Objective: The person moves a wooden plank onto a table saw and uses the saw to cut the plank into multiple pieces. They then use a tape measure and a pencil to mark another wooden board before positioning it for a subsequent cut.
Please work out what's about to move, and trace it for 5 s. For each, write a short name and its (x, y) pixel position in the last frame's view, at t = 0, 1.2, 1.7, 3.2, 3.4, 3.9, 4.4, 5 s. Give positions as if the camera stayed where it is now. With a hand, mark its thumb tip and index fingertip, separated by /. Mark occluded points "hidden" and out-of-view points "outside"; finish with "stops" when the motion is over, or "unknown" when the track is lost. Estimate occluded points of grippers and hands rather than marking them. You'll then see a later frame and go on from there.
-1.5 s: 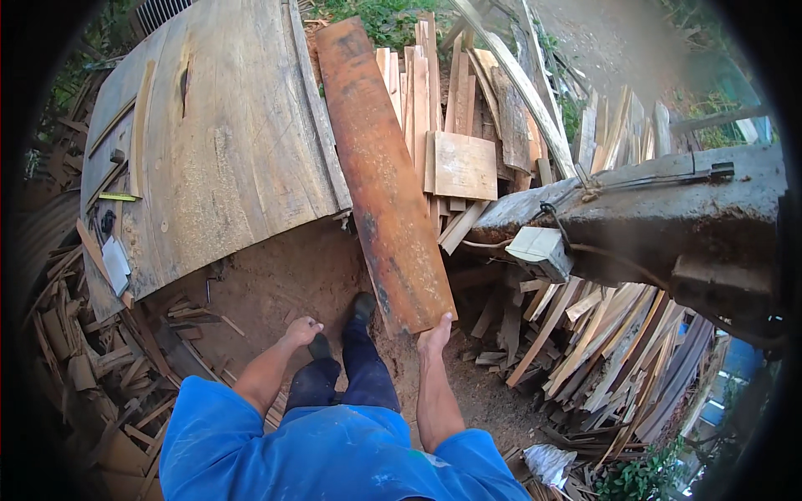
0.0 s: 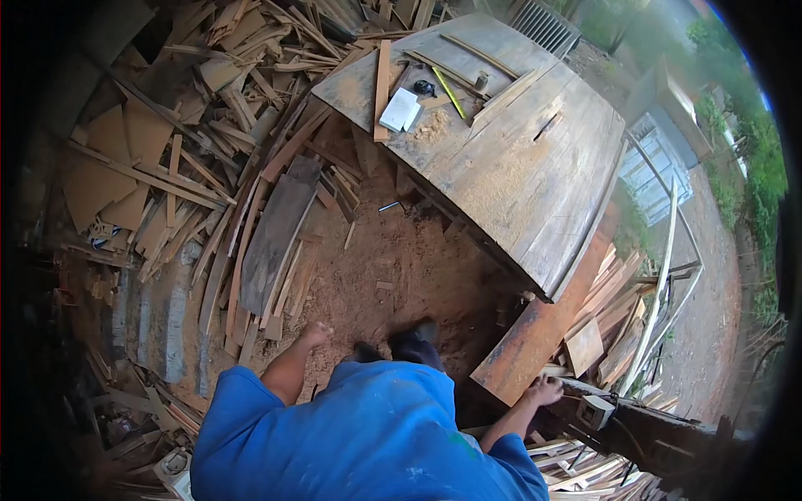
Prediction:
left hand: (342, 328)/(338, 329) (389, 203)/(381, 201) (384, 210)/(373, 208) (390, 198)/(372, 195) stops
right hand: (567, 379)/(571, 380) (524, 232)/(542, 238) stops

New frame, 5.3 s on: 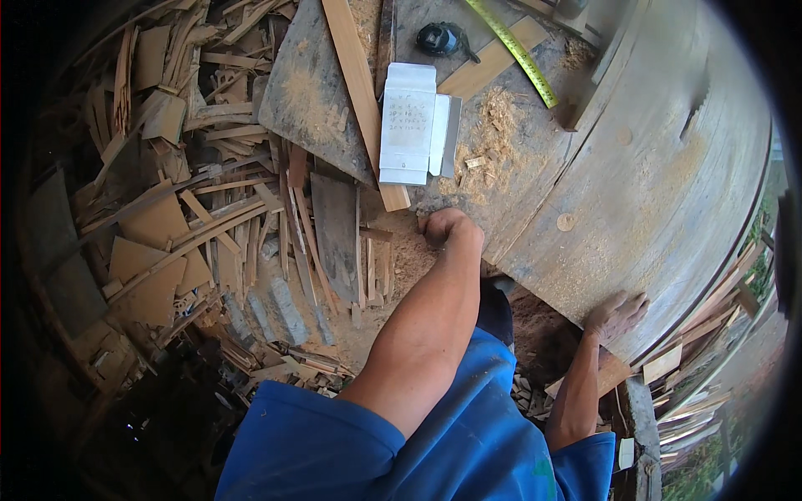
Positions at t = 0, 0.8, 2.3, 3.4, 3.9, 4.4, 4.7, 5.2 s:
yellow measuring tape strip: (519, 49) (519, 49) (519, 49) (698, 137) (671, 108) (662, 98) (664, 101) (681, 107)
left hand: (441, 234)/(425, 229) (447, 232)/(427, 225) (461, 214)/(449, 215) (435, 214)/(429, 217) (431, 229)/(428, 225) (421, 224)/(409, 222) (647, 188)/(655, 163) (661, 122)/(669, 92)

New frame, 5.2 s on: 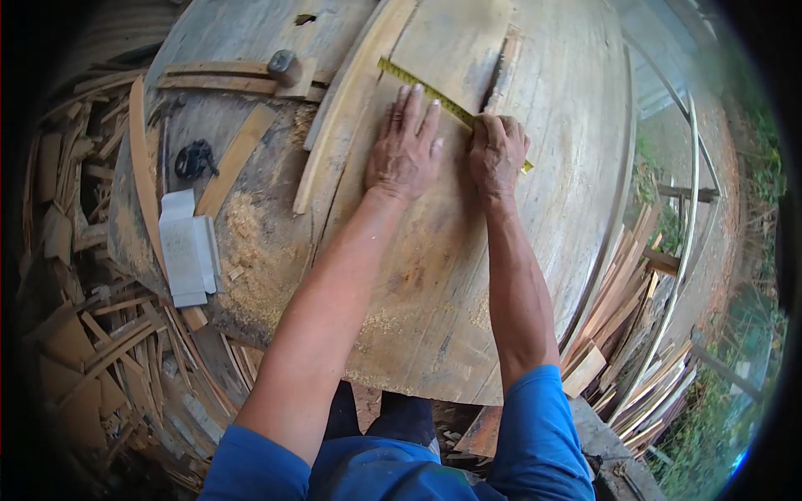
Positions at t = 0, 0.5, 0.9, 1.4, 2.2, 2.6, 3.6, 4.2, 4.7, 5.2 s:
yellow measuring tape strip: (456, 110) (447, 109) (450, 108) (459, 115) (447, 119) (444, 116) (437, 114) (452, 118) stops
orange carpenter pencil: hidden hidden hidden hidden (409, 86) (406, 132) (393, 112) stops
left hand: (436, 141)/(435, 101) (441, 135)/(440, 95) (441, 112)/(443, 94) (448, 114)/(446, 110) (448, 114)/(444, 94) (447, 123)/(448, 107) (396, 99)/(408, 100) (437, 119)/(430, 109) (443, 120)/(434, 106) (444, 122)/(436, 104)
right hand: (477, 125)/(475, 116) (471, 120)/(466, 111) (470, 116)/(467, 110) (531, 201)/(546, 180) (382, 78)/(395, 86) (383, 102)/(410, 78) (376, 113)/(378, 102) (384, 110)/(381, 100) (385, 106)/(383, 96) (388, 112)/(384, 101)

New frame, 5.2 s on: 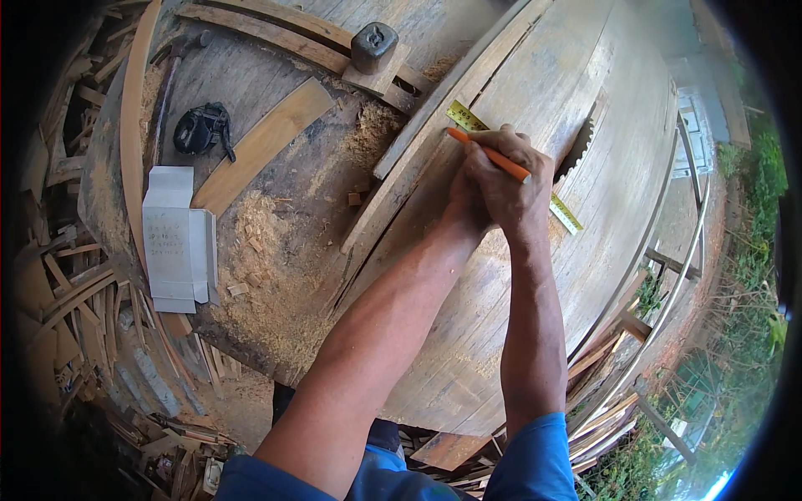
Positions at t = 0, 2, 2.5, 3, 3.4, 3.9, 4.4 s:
yellow measuring tape strip: (519, 164) (533, 266) stops
orange carpenter pencil: (490, 154) (394, 200) (410, 210) stops
wooden saw fence with slotted arms: (436, 105) (478, 62) (489, 71) (491, 71) (489, 75) (492, 75) (497, 75)
left hand: (510, 167)/(510, 146) (397, 90)/(411, 72) (398, 101)/(413, 81) (398, 103)/(412, 81) (401, 102)/(416, 80) (402, 101)/(418, 78) (408, 55)/(385, 8)
right hand: (476, 151)/(477, 136) (341, 223)/(383, 197) (355, 231)/(393, 207) (351, 235)/(387, 212) (351, 235)/(390, 209) (359, 231)/(391, 209) (351, 231)/(390, 209)

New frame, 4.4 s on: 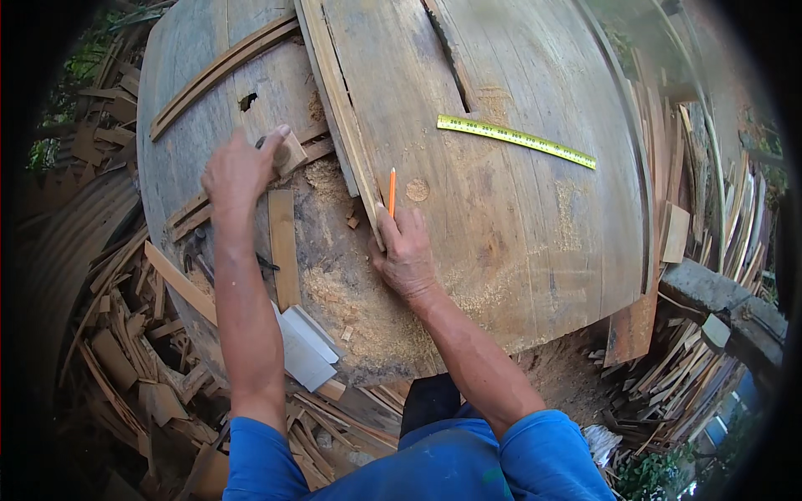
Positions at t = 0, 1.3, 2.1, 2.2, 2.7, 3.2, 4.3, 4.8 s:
yellow measuring tape strip: (518, 138) (518, 138) (518, 138) (516, 135) (454, 56) (414, 57) (417, 27) (408, 47)
orange carpenter pencil: (392, 197) (392, 198) (413, 295) stops
wooden saw fence with slotted arms: (331, 80) (327, 79) (332, 89) (335, 86) (330, 95) (330, 111) stops
left hand: (287, 131)/(250, 126) (281, 134)/(264, 142) (358, 153)/(335, 155) (363, 156)/(341, 152) (360, 157)/(330, 162) (363, 156)/(325, 163) (231, 167)/(214, 172) (274, 151)/(232, 157)
right hand: (377, 240)/(380, 207) (380, 235)/(379, 209) (468, 239)/(480, 204) (538, 172)/(549, 146) (495, 58)/(490, 54) (463, 52)/(457, 47) (471, 35)/(464, 31) (467, 40)/(460, 36)

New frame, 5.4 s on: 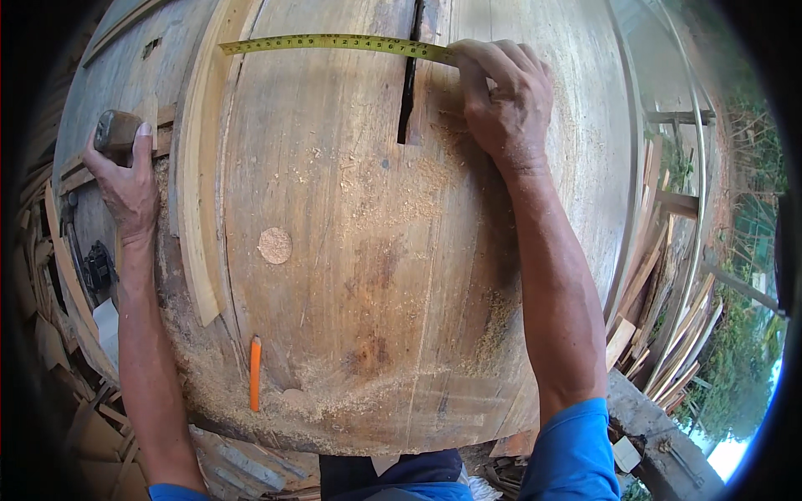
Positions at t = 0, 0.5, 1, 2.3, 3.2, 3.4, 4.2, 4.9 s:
yellow measuring tape strip: (370, 43) hidden hidden outside outside outside (382, 26) (381, 21)
wooden saw fence with slotted arms: (200, 100) (200, 100) (200, 100) (200, 100) (200, 100) (227, 23) (215, 72) (215, 77)
left hand: (143, 125)/(104, 125) (140, 120)/(103, 109) (140, 115)/(99, 107) (100, 89)/(123, 89) (205, 163)/(167, 136) (228, 150)/(182, 148) (219, 128)/(180, 134) (218, 124)/(179, 130)
right hand: (465, 61)/(458, 54) (468, 57)/(462, 52) (464, 63)/(457, 57) outside outside outside (461, 36)/(457, 29) (459, 32)/(454, 26)

